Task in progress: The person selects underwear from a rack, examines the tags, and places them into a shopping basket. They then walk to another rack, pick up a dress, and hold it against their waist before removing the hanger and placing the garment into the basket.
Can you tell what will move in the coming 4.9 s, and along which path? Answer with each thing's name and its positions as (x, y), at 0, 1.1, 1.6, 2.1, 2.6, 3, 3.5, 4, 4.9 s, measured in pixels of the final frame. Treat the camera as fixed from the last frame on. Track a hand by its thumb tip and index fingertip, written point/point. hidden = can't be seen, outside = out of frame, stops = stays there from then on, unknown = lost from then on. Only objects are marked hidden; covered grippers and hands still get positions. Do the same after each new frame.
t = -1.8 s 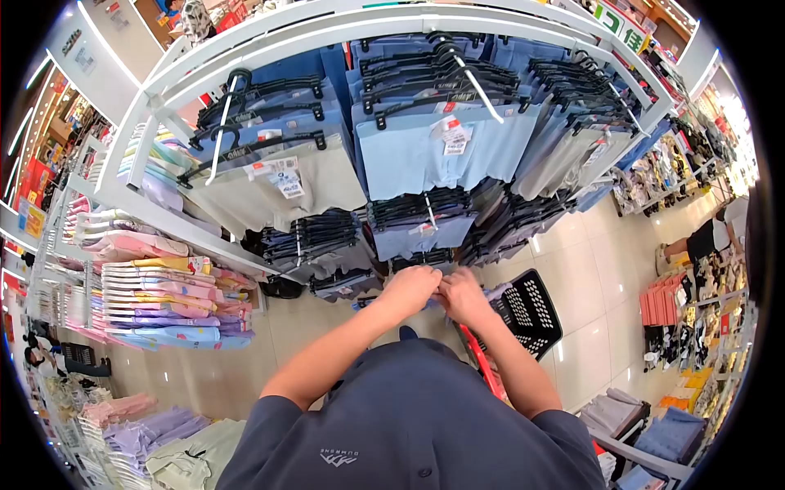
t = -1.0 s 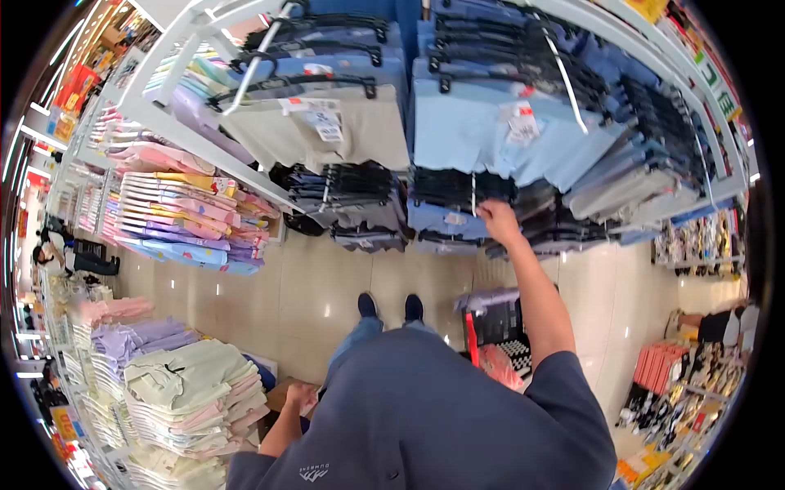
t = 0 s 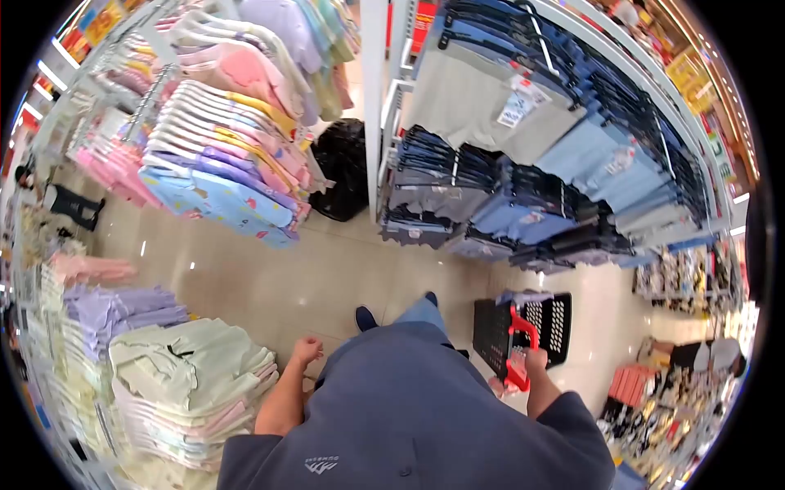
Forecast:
black shopping basket with red handle: (522, 333) (473, 322) (473, 322) (473, 322) (468, 322) (505, 303) stops
lavender underwear with gray waistband and tags: (524, 298) (449, 288) (454, 288) (298, 266) (309, 254) (318, 264) (361, 291) (406, 268) (361, 246)
left hand: (321, 345)/(322, 347) (285, 251)/(285, 255) (285, 264)/(288, 257) (317, 254)/(329, 244) (306, 216)/(319, 221) (333, 226)/(343, 232) (379, 246)/(389, 250) (428, 235)/(427, 228) (346, 230)/(353, 209)
right hand: (525, 351)/(527, 354) (427, 292)/(448, 289) (426, 275)/(429, 270) (396, 300)/(424, 293) (434, 348)/(441, 352) (465, 241)/(493, 231) (465, 209)/(461, 217) (465, 236)/(468, 233) (363, 241)/(363, 215)

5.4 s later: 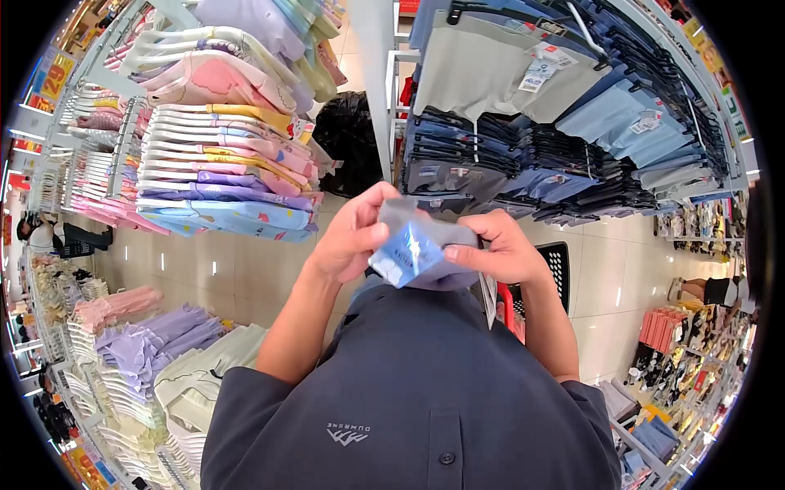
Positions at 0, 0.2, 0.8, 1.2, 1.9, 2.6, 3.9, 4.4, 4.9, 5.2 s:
lavender underwear with gray waistband and tags: (429, 245) (476, 247) (497, 210) (422, 209) (430, 184) (431, 192) (454, 204) (427, 225) (372, 228) (378, 238)
left hand: (395, 236)/(400, 197) (449, 227)/(447, 226) (456, 204)/(440, 186) (429, 205)/(417, 189) (405, 175)/(412, 174) (406, 173)/(412, 170) (444, 214)/(446, 204) (419, 227)/(414, 219) (373, 248)/(368, 237) (364, 248)/(360, 239)
right hand: (450, 252)/(459, 256) (502, 235)/(500, 248) (562, 220)/(554, 199) (448, 212)/(451, 209) (448, 199)/(438, 191) (450, 205)/(449, 201) (463, 210)/(469, 197) (440, 214)/(439, 211) (427, 166)/(426, 157) (422, 175)/(422, 169)

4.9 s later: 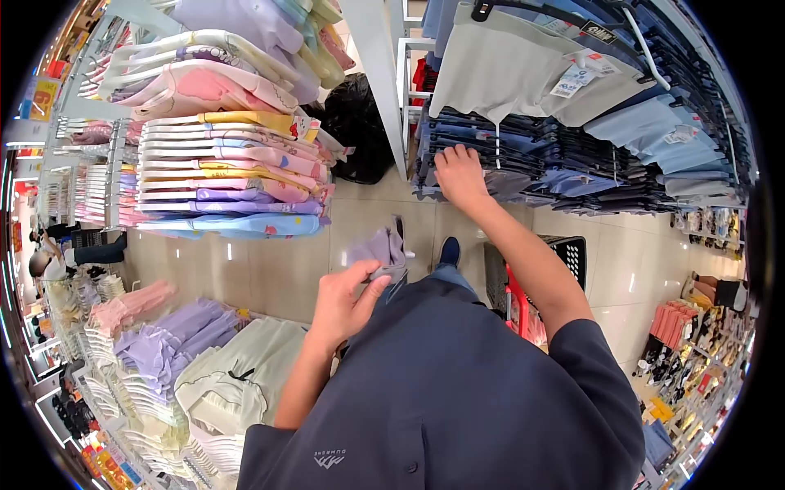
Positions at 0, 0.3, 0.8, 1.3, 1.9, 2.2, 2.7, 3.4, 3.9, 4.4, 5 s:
lavender underwear with gray waistband and tags: (384, 257) (391, 269) (410, 259) (492, 284) (499, 292) (463, 328) (332, 298) (302, 348) (366, 351) (473, 327) (515, 307)
black plastic clip hanger: (485, 171) (486, 173) (456, 246) (517, 272) (527, 285) (529, 327) (336, 268) (267, 318) (320, 315) (415, 315) (478, 293)
left hand: (385, 280)/(380, 267) (376, 280)/(372, 269) (410, 279)/(402, 266) (484, 285)/(471, 275) (491, 295)/(485, 279) (435, 322)/(435, 303) (244, 287)/(251, 282) (315, 368)/(298, 333) (353, 343)/(352, 335) (449, 335)/(453, 327) (513, 311)/(517, 307)
right hand: (444, 170)/(443, 160) (438, 180)/(439, 173) (463, 238)/(457, 236) (513, 261)/(510, 260) (522, 276)/(513, 270) (496, 288)/(471, 269) (412, 302)/(422, 285) (314, 341)/(332, 344) (369, 366)/(387, 353) (492, 334)/(511, 330) (525, 317)/(519, 291)

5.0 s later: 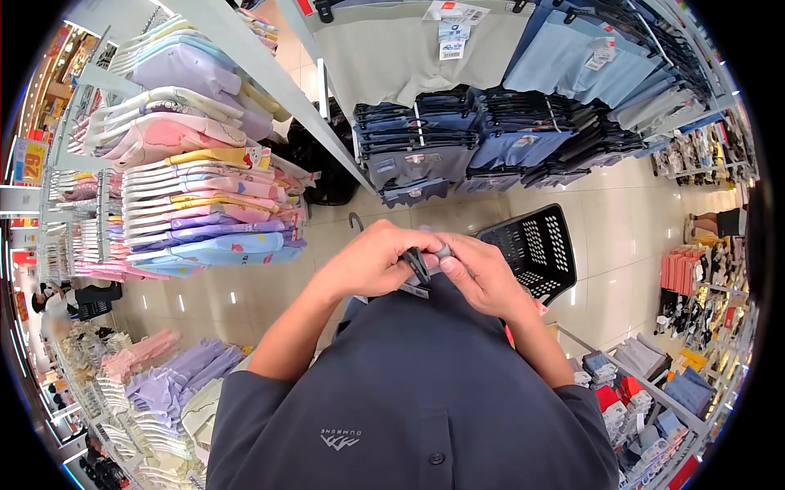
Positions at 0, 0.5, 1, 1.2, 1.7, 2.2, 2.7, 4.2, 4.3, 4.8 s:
lavender underwear with gray waistband and tags: (433, 255) (413, 259) (405, 264) (409, 258) (409, 263) (407, 255) (397, 267) (431, 189) stops
black plastic clip hanger: (392, 249) (348, 245) (322, 245) (326, 245) (330, 247) (311, 238) (317, 241) (425, 170) (428, 164) (435, 155)
left hand: (433, 261)/(438, 255) (377, 248)/(388, 241) (339, 254)/(359, 239) (345, 251)/(365, 238) (350, 252)/(369, 242) (349, 250)/(350, 222) (349, 236)/(361, 238) (356, 246)/(351, 237) (355, 256)/(350, 247) (408, 171)/(401, 143)
right hand: (443, 261)/(434, 238) (389, 250)/(384, 228) (374, 257)/(374, 248) (376, 252)/(376, 234) (381, 256)/(387, 238) (377, 258)/(382, 247) (376, 265)/(382, 256) (478, 186)/(480, 185) (481, 183)/(483, 183) (488, 188)/(496, 179)

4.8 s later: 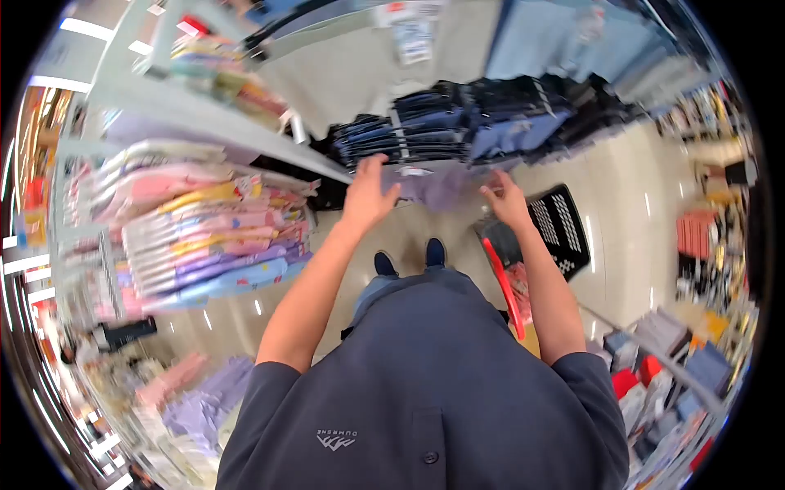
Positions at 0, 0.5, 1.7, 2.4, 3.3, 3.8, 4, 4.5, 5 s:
black shopping basket with red handle: (537, 239) (547, 244) (536, 225) (469, 229) (449, 270) (395, 283) (377, 283) (325, 300) (316, 301)
lavender underwear with gray waistband and tags: (432, 184) (413, 168) stops
black plastic clip hanger: (423, 159) (420, 135) hidden hidden hidden hidden hidden hidden hidden
left hand: (394, 185)/(383, 158) (408, 141)/(386, 137) (328, 337)/(330, 338) (307, 360)/(309, 359) (233, 333)/(232, 334) (222, 337)/(226, 339) (207, 332)/(209, 332) (208, 341)/(210, 341) (171, 318)/(155, 303)
right hand: (483, 188)/(492, 175) (506, 306)/(509, 308) (527, 273)/(536, 274) (457, 285)/(468, 284) (424, 302)/(426, 305) (357, 311)/(360, 312) (338, 317)/(346, 318) (276, 330)/(283, 334) (190, 309)/(187, 292)

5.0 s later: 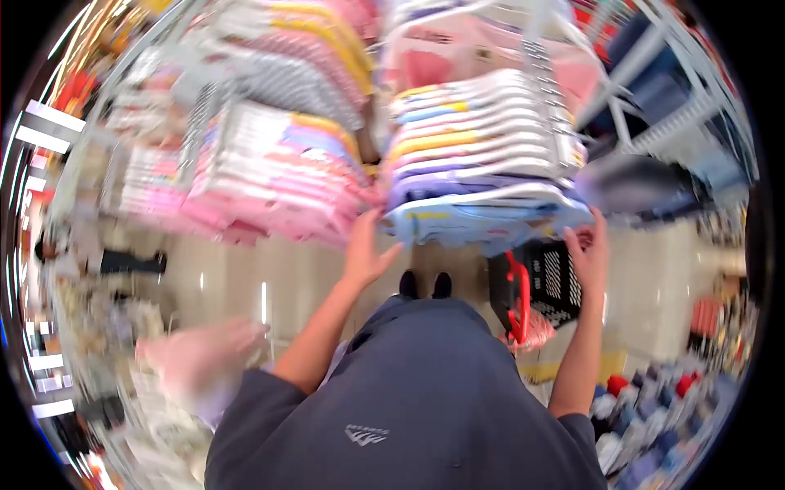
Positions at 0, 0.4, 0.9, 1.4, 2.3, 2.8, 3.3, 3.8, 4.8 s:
black shopping basket with red handle: (535, 284) (535, 284) (535, 284) (535, 284) (541, 280) (576, 287) (606, 293) (635, 294) (676, 286)
left hand: (398, 246)/(378, 210) (437, 175)/(420, 136) (350, 223)/(342, 192) (285, 199)/(292, 172) (362, 256)/(359, 258) (426, 262)/(423, 261) (476, 258)/(468, 260) (565, 238)/(564, 240) (704, 239)/(703, 231)
right hand: (569, 230)/(588, 207) (557, 172)/(564, 173) (544, 207)/(557, 194) (415, 218)/(416, 209) (513, 313)/(515, 312) (552, 310)/(552, 309) (591, 312)/(589, 311) (633, 311)/(630, 311) (682, 307)/(680, 306)

